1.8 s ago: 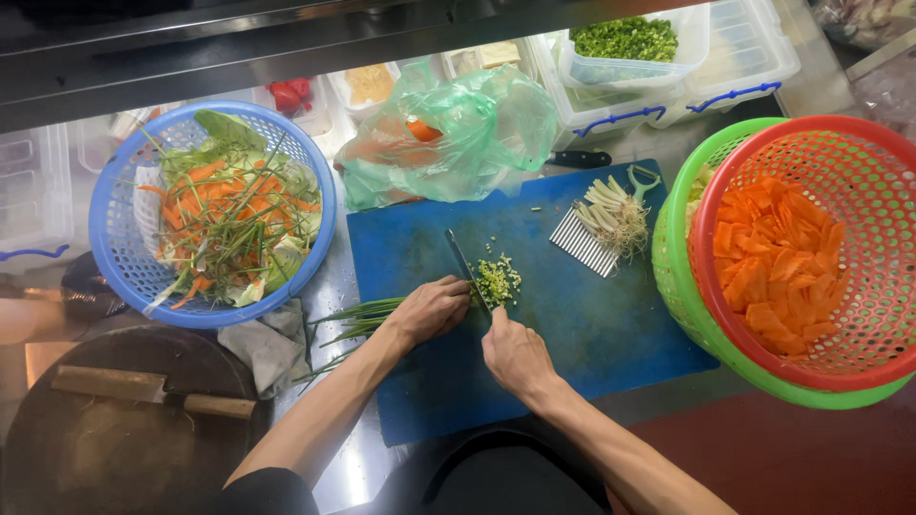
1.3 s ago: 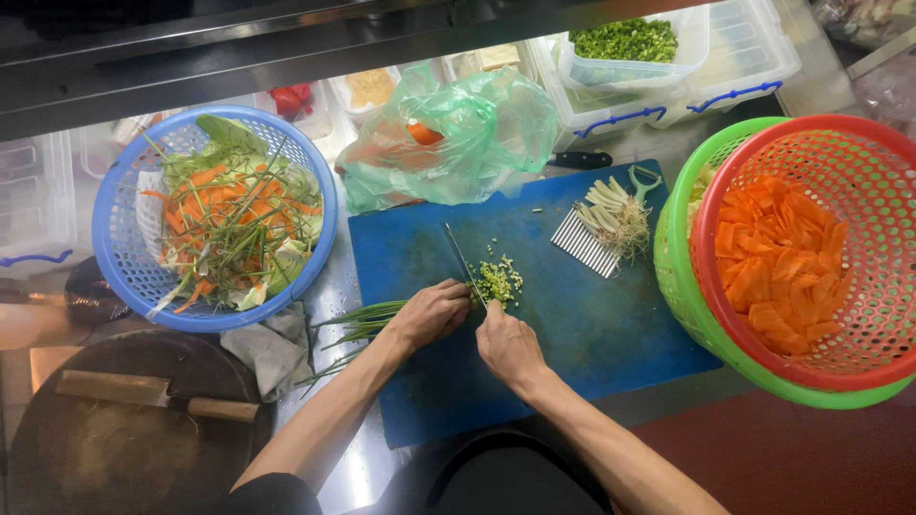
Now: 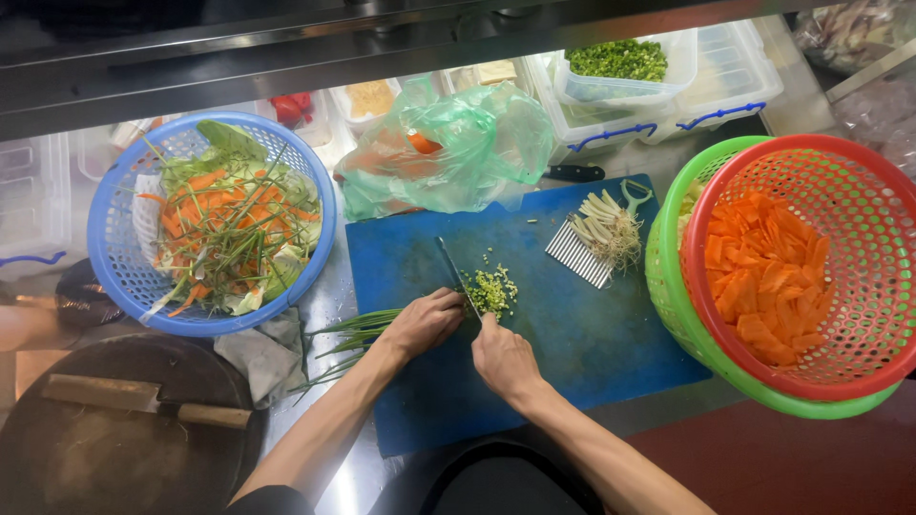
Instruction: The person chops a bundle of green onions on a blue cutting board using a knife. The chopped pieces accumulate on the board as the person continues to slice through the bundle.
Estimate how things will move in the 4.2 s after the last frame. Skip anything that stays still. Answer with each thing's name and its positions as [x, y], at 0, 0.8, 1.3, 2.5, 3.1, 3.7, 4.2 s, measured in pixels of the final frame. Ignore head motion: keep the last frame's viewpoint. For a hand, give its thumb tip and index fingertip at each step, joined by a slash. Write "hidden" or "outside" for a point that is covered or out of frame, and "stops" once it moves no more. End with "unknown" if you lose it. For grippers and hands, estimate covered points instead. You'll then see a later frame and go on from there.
black-handled kitchen knife: [459, 279] [467, 298] [462, 291] [463, 279] [464, 288] [458, 278] [455, 279]
right hand: [483, 336]/[487, 329] [497, 357]/[500, 351] [490, 347]/[493, 342] [488, 335]/[491, 332] [497, 345]/[499, 346] [482, 334]/[485, 327] [479, 335]/[483, 323]

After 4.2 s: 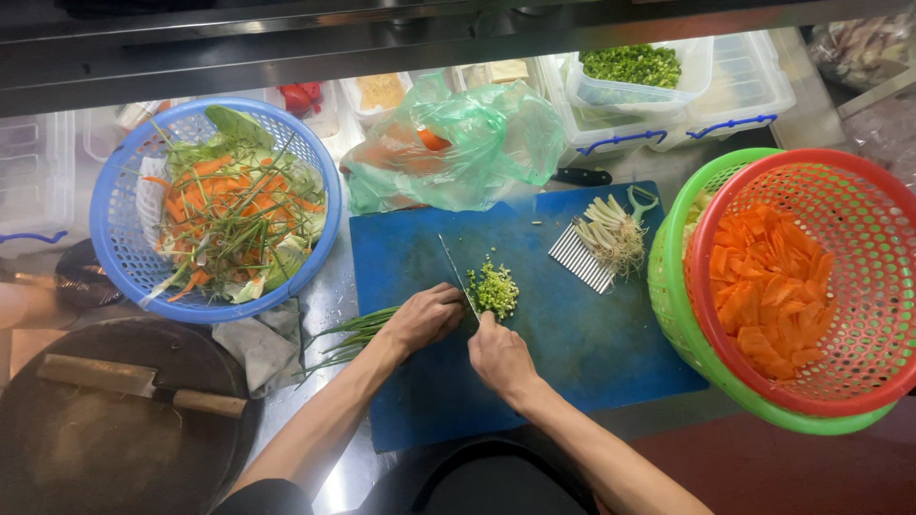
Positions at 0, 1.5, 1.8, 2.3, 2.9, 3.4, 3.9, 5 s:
black-handled kitchen knife: [459, 278] [471, 275] [477, 271] [467, 291] [462, 284] [460, 277] stops
right hand: [480, 335]/[486, 323] [490, 331]/[495, 324] [496, 326]/[500, 319] [494, 351]/[497, 351] [485, 342]/[491, 344] [483, 332]/[488, 333] [482, 332]/[488, 333] [475, 329]/[482, 329]

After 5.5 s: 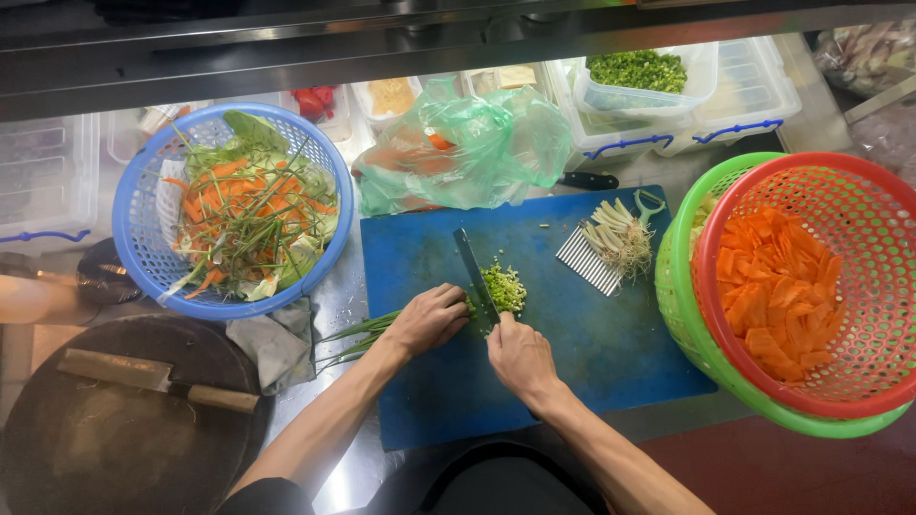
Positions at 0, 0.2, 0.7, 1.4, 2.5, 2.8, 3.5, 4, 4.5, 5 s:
black-handled kitchen knife: [475, 276] [465, 282] [470, 293] [471, 282] [462, 288] [476, 289] [474, 285] [491, 277] stops
bundle of green onions: [379, 325] [379, 326] [379, 324] [378, 325] [374, 328] [374, 328] [383, 325] [417, 328] [427, 317] [402, 322]
left hand: [467, 319]/[459, 315] [467, 316]/[460, 316] [466, 315]/[460, 317] [467, 318]/[458, 315] [460, 313]/[450, 316] [459, 313]/[451, 317] [464, 296]/[456, 295] [458, 283]/[456, 284] [443, 304]/[441, 302] [460, 330]/[456, 333]
right hand: [498, 331]/[501, 325] [491, 336]/[495, 338] [496, 348]/[500, 350] [497, 338]/[500, 333] [485, 342]/[490, 340] [499, 344]/[501, 341] [498, 343]/[502, 341] [511, 336]/[515, 332] stops

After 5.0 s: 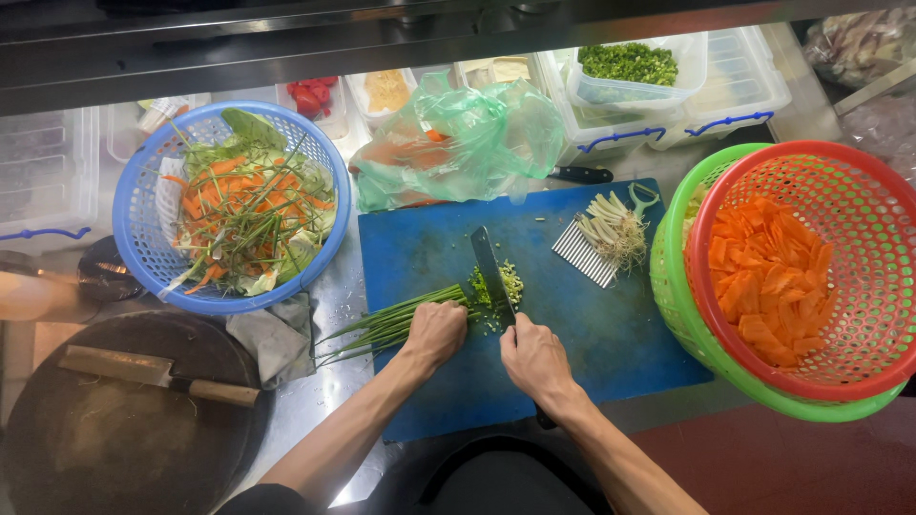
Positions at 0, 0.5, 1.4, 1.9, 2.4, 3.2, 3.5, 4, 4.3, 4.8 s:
black-handled kitchen knife: [491, 275] [490, 276] [488, 274] [488, 273] [495, 272] [458, 282] [459, 278] [458, 272] [458, 287] [459, 281]
bundle of green onions: [402, 316] [402, 315] [397, 315] [393, 314] [396, 316] [379, 318] [375, 317] stops
left hand: [460, 323]/[456, 327] [459, 322]/[454, 329] [442, 302]/[439, 301] [437, 314]/[443, 289] [476, 302]/[468, 275] [449, 314]/[445, 301] [447, 315]/[441, 303] [459, 313]/[452, 312] stops
right hand: [513, 332]/[514, 330] [511, 333]/[513, 333] [506, 331]/[510, 333] [508, 330]/[511, 324] [515, 331]/[517, 332] [483, 333]/[486, 332] [483, 332]/[485, 326] [480, 327]/[484, 327] [487, 341]/[489, 342] [481, 334]/[487, 331]

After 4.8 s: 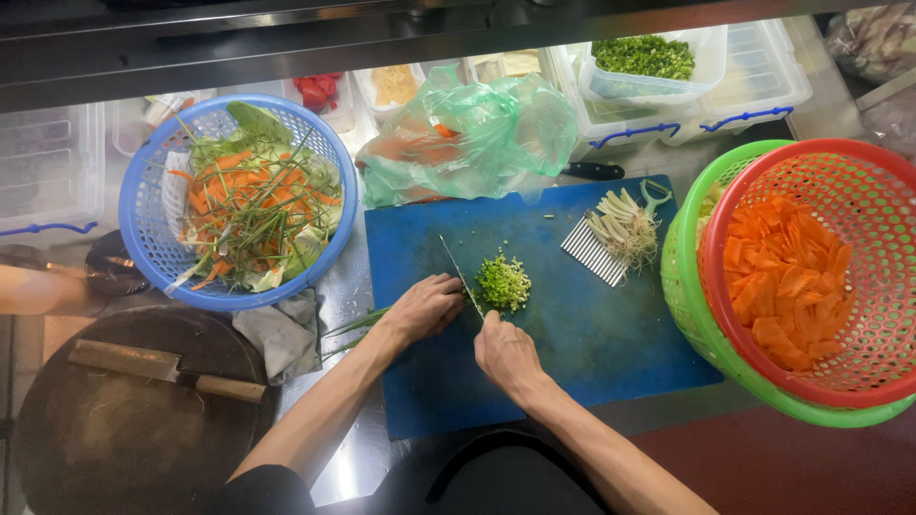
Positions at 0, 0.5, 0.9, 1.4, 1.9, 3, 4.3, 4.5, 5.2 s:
black-handled kitchen knife: [462, 279] [463, 275] [461, 287] [458, 282] [454, 275] [482, 267] [469, 288] [475, 293] [456, 262]
right hand: [485, 332]/[491, 330] [489, 332]/[492, 331] [487, 343]/[492, 340] [486, 340]/[490, 342] [479, 327]/[483, 328] [501, 322]/[506, 322] [500, 347]/[504, 349] [503, 354]/[508, 354] [481, 318]/[485, 312]

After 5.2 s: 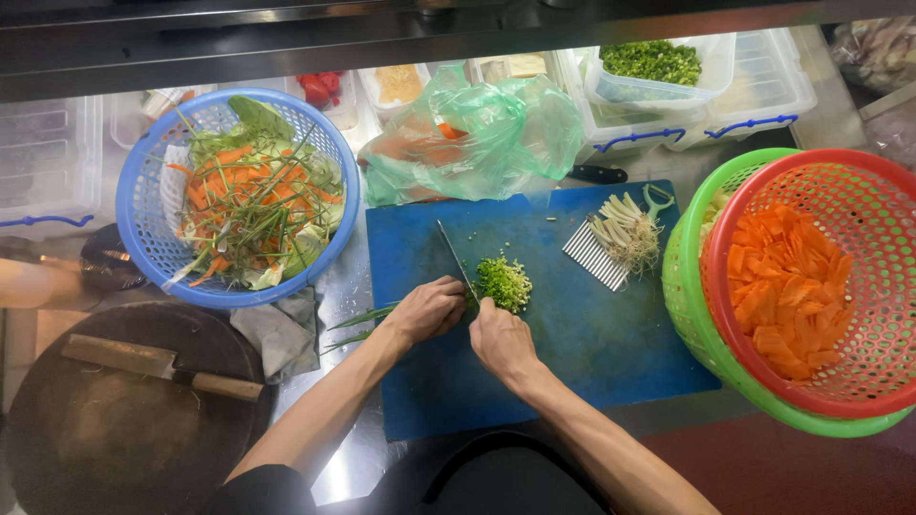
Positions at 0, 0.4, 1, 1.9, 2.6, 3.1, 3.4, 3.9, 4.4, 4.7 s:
black-handled kitchen knife: [458, 263] [468, 289] [459, 271] [452, 269] [461, 287] [447, 263] [459, 276] [460, 277] [455, 277] [454, 282]
bundle of green onions: [378, 315] [378, 313] [378, 316] [377, 316] [375, 320] [374, 318] [373, 323] [366, 327] [360, 329] [359, 331]
right hand: [481, 320]/[486, 314] [494, 351]/[499, 339] [484, 323]/[487, 320] [474, 323]/[481, 325] [488, 346]/[494, 349] [468, 318]/[476, 318] [484, 329]/[488, 327] [484, 331]/[489, 334] [483, 334]/[488, 337] [478, 340]/[485, 337]

